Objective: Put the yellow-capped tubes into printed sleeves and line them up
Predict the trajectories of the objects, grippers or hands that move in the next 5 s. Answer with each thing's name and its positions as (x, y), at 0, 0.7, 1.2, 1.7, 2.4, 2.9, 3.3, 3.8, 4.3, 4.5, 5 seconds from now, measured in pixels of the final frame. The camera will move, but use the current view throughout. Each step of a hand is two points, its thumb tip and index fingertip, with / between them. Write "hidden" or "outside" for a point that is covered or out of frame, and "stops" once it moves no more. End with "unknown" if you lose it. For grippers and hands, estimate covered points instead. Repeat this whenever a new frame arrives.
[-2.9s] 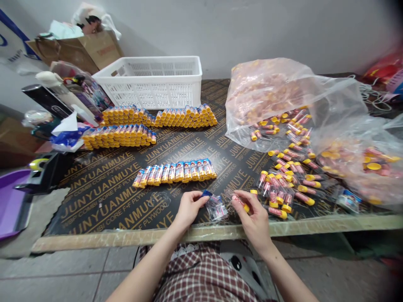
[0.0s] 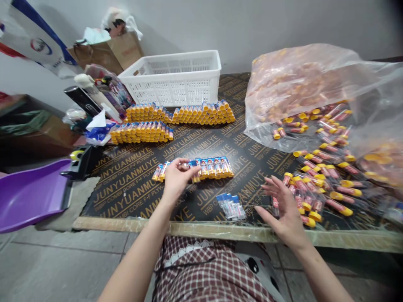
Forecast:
yellow-capped pink tube: hidden (275, 198) (269, 197) (246, 198) (231, 203) (239, 215) (241, 219) (234, 212) (179, 166) hidden hidden
blue printed sleeve: hidden (226, 204) (229, 204) (221, 189) (222, 193) (237, 210) (239, 214) (233, 208) (179, 164) hidden hidden
yellow-capped pink tube: hidden hidden hidden hidden hidden hidden hidden hidden (314, 216) (308, 219) (276, 207)
left hand: (204, 169)/(194, 165) (222, 200)/(219, 199) (223, 202)/(223, 200) (222, 187)/(218, 187) (221, 186)/(220, 187) (241, 208)/(241, 211) (245, 214)/(244, 215) (236, 203)/(233, 206) (190, 160)/(183, 163) (217, 186)/(213, 187) (222, 198)/(221, 202)
right hand: (255, 207)/(270, 180) (267, 197)/(274, 189) (267, 197)/(266, 185) (256, 215)/(253, 205) (247, 218)/(237, 209) (245, 227)/(245, 194) (246, 234)/(242, 197) (243, 226)/(249, 190) (295, 211)/(300, 210) (295, 215)/(301, 215) (273, 207)/(272, 206)

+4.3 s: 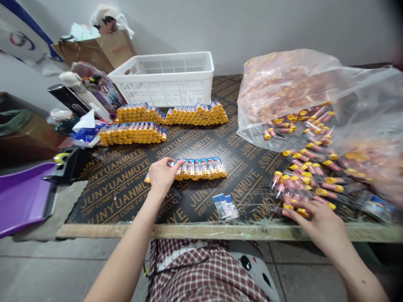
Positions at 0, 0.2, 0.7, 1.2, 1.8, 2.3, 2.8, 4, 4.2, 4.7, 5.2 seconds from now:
yellow-capped pink tube: (302, 212) (297, 215) (267, 205) (249, 198) (239, 200) (225, 206) (232, 222) (163, 167) hidden hidden hidden
blue printed sleeve: hidden hidden (221, 205) (221, 199) (214, 191) (218, 198) (230, 216) (163, 165) hidden hidden hidden
yellow-capped pink tube: hidden hidden hidden hidden hidden hidden hidden (275, 199) (269, 200) (251, 201) (248, 198)
left hand: (183, 161)/(176, 164) (210, 186)/(206, 187) (216, 198)/(215, 202) (218, 197)/(211, 196) (210, 184)/(209, 190) (218, 189)/(215, 186) (237, 214)/(234, 212) (178, 161)/(173, 163) (212, 191)/(208, 192) (216, 200)/(215, 203) (218, 198)/(211, 198)
right hand: (285, 208)/(289, 207) (285, 212)/(290, 212) (264, 205)/(263, 204) (256, 206)/(252, 199) (248, 214)/(246, 204) (240, 218)/(230, 206) (239, 235)/(231, 199) (274, 203)/(269, 196) (266, 202)/(263, 196) (251, 203)/(248, 197) (255, 206)/(249, 199)

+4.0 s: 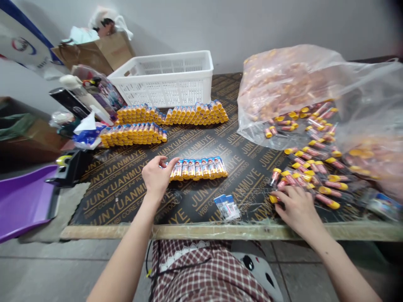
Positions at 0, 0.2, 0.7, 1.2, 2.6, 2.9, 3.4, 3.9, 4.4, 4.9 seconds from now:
yellow-capped pink tube: (277, 199) (271, 199) (253, 201) (249, 198) (232, 219) (235, 221) (235, 219) (159, 169) hidden hidden
blue printed sleeve: hidden hidden (222, 207) (222, 199) (230, 211) (233, 216) (234, 215) (160, 166) hidden hidden
left hand: (179, 162)/(174, 163) (213, 191)/(210, 192) (218, 200)/(217, 204) (219, 198)/(212, 198) (234, 209)/(233, 211) (239, 214)/(234, 217) (238, 213)/(234, 215) (168, 164)/(162, 168) (206, 185)/(202, 188) (218, 201)/(217, 204)
right hand: (277, 202)/(272, 196) (268, 201)/(265, 195) (253, 203)/(250, 197) (257, 206)/(251, 199) (239, 230)/(237, 195) (240, 235)/(235, 198) (238, 234)/(235, 197) (270, 172)/(275, 169) (259, 194)/(260, 188) (253, 195)/(257, 190)

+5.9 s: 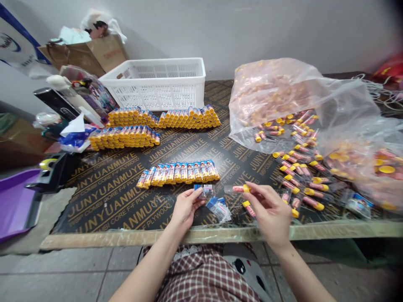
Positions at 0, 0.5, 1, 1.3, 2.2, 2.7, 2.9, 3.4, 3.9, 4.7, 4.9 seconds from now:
yellow-capped pink tube: (237, 189) (226, 196) (214, 208) (220, 218) (215, 213) (148, 176) hidden hidden hidden hidden hidden
blue printed sleeve: (204, 190) (207, 193) (204, 192) (218, 211) (214, 210) (149, 173) hidden hidden hidden hidden hidden
yellow-capped pink tube: (250, 210) (250, 210) (250, 210) (250, 210) (250, 210) (250, 210) (249, 207) (248, 199) (233, 197) (212, 203) (202, 200)
blue printed sleeve: hidden hidden hidden hidden hidden hidden hidden (215, 205) (210, 195) (205, 196) (196, 195)
left hand: (204, 188)/(202, 192) (203, 187)/(203, 194) (209, 194)/(207, 189) (222, 208)/(221, 213) (213, 203)/(212, 209) (151, 166)/(146, 173) (173, 175)/(172, 179) (210, 203)/(207, 206) (210, 194)/(206, 193) (203, 191)/(200, 189) (203, 201)/(198, 191)
right hand: (247, 193)/(246, 184) (236, 207)/(232, 197) (226, 218)/(223, 202) (225, 226)/(224, 195) (222, 227)/(226, 191) (243, 204)/(242, 190) (246, 202)/(247, 193) (243, 200)/(243, 189) (242, 206)/(239, 198) (220, 214)/(217, 204) (203, 208)/(203, 200)

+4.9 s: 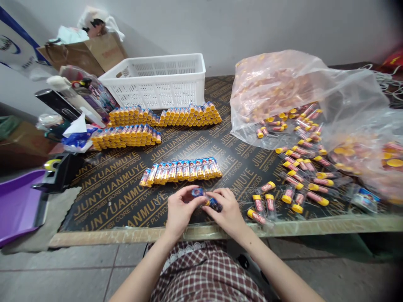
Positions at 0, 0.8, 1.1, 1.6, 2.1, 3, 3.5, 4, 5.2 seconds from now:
yellow-capped pink tube: (205, 198) (202, 209) (216, 212) (220, 213) (209, 163) hidden hidden hidden hidden
blue printed sleeve: (198, 193) (200, 201) (214, 207) (218, 208) (209, 161) hidden hidden hidden hidden
yellow-capped pink tube: (258, 217) (258, 217) (258, 217) (258, 217) (255, 217) (253, 196) (245, 196) (238, 199) (228, 217)
blue printed sleeve: hidden hidden hidden hidden hidden (219, 203) (218, 197) (212, 189) (226, 212)
left hand: (205, 198)/(200, 189) (200, 194)/(199, 192) (216, 202)/(215, 201) (222, 205)/(221, 204) (219, 158)/(208, 155) (213, 199)/(211, 202) (216, 196)/(209, 197) (211, 188)/(208, 189) (231, 210)/(228, 208)
right hand: (205, 206)/(205, 197) (218, 217)/(209, 191) (223, 220)/(212, 192) (225, 224)/(217, 190) (247, 212)/(244, 199) (248, 201)/(246, 181) (250, 203)/(249, 200) (246, 213)/(243, 203) (234, 228)/(228, 195)

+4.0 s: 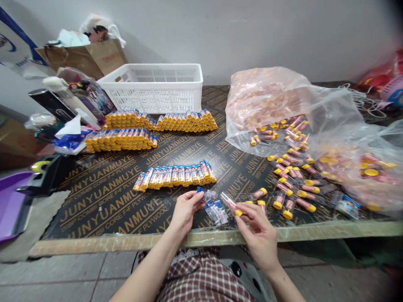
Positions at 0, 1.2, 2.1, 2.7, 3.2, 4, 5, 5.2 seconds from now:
yellow-capped pink tube: (231, 204) (222, 222) (214, 201) (197, 171) hidden hidden hidden hidden
blue printed sleeve: (207, 194) (220, 217) (213, 197) (196, 169) hidden hidden hidden hidden
yellow-capped pink tube: (259, 194) (259, 194) (259, 194) (260, 192) (253, 188) (239, 203) (234, 202) (231, 205)
blue printed sleeve: hidden hidden hidden hidden (212, 210) (213, 204) (208, 197) (207, 194)
left hand: (206, 193)/(203, 194) (224, 215)/(222, 214) (219, 194)/(211, 192) (205, 172)/(200, 175) (207, 205)/(205, 207) (211, 204)/(206, 203) (210, 202)/(202, 195) (207, 195)/(204, 195)
right hand: (239, 218)/(236, 208) (228, 234)/(222, 200) (228, 221)/(234, 187) (261, 194)/(256, 187) (252, 190)/(247, 184) (245, 213)/(240, 202) (243, 215)/(240, 205) (240, 219)/(237, 207)

